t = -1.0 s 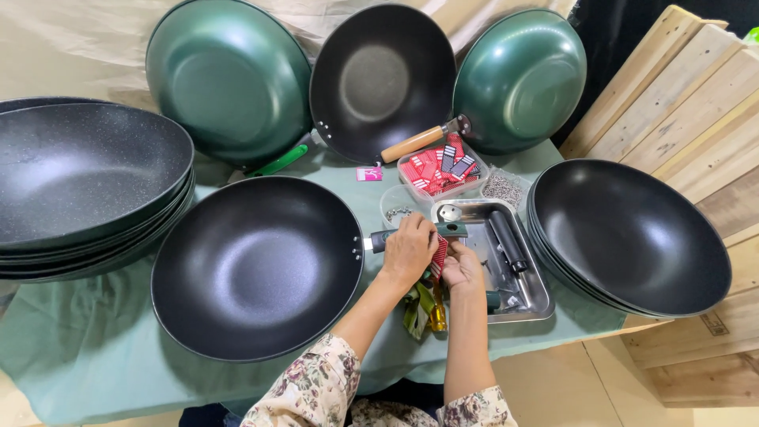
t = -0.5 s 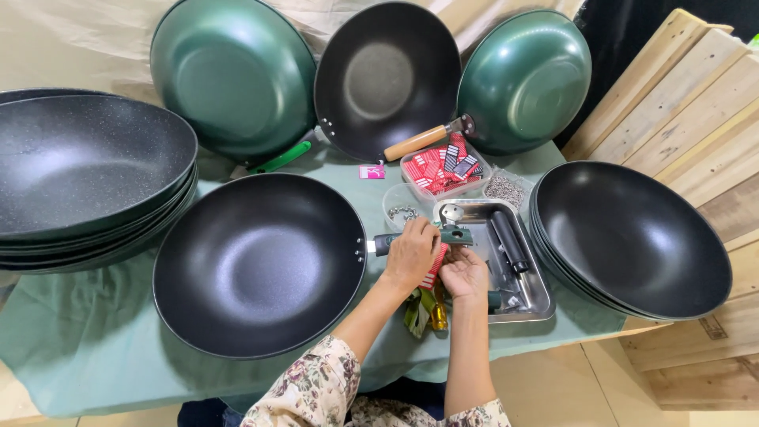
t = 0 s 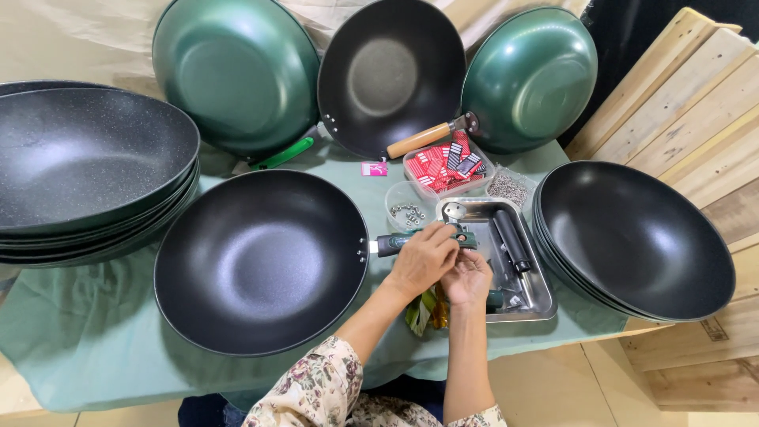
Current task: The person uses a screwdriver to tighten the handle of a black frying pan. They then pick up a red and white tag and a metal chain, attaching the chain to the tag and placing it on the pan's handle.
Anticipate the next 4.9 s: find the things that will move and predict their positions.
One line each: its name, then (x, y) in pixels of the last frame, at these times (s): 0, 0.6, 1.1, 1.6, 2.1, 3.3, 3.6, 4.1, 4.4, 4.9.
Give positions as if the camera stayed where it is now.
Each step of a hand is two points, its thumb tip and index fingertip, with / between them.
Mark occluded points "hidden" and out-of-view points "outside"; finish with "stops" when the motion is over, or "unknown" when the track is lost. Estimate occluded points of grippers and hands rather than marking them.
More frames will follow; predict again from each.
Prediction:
red and white tag with chain: hidden hidden (459, 247) (454, 251) (455, 246) (468, 248) (460, 262) (457, 265) (454, 267) (459, 261)
left hand: (458, 248)/(452, 248) (460, 259)/(456, 259) (455, 254)/(451, 253) (455, 253)/(450, 251) (446, 246)/(445, 246) (459, 235)/(471, 215) stops
right hand: (466, 253)/(463, 247) (465, 249)/(461, 238) (466, 250)/(484, 241) (456, 236)/(453, 227) (453, 233)/(452, 229) (469, 233)/(469, 232) stops

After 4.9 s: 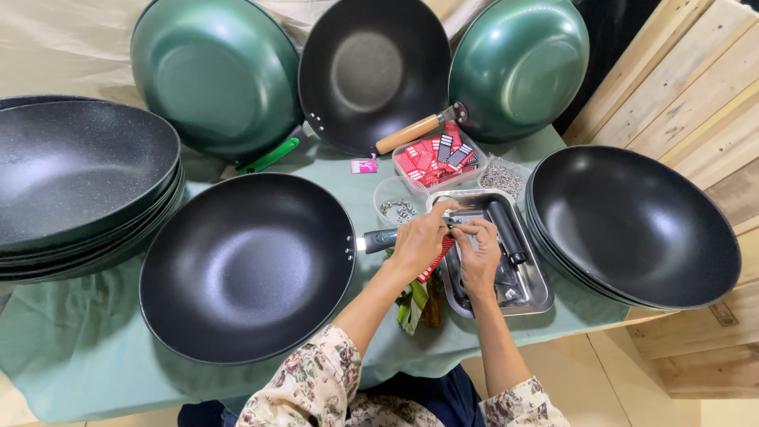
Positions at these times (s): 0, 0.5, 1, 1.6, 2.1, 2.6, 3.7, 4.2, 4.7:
red and white tag with chain: (436, 259) (435, 262) (429, 271) (439, 249) (430, 253) (405, 262) (405, 262) (405, 262) hidden
green patterned cloth: (412, 302) (412, 302) (412, 302) (412, 302) (412, 302) (393, 275) (482, 275) (467, 299) (388, 291)
left hand: (442, 232)/(455, 207) (439, 229)/(451, 206) (446, 233)/(459, 205) (442, 233)/(449, 209) (393, 244)/(399, 232) (377, 291)/(375, 267) (443, 292)/(439, 277) (400, 293)/(394, 265) (381, 295)/(373, 309)
right hand: (455, 230)/(458, 229) (450, 229)/(451, 226) (452, 229)/(454, 227) (458, 231)/(455, 230) (412, 279)/(409, 262) (407, 275)/(393, 265) (518, 268)/(518, 258) (491, 288)/(495, 278) (391, 309)/(381, 284)

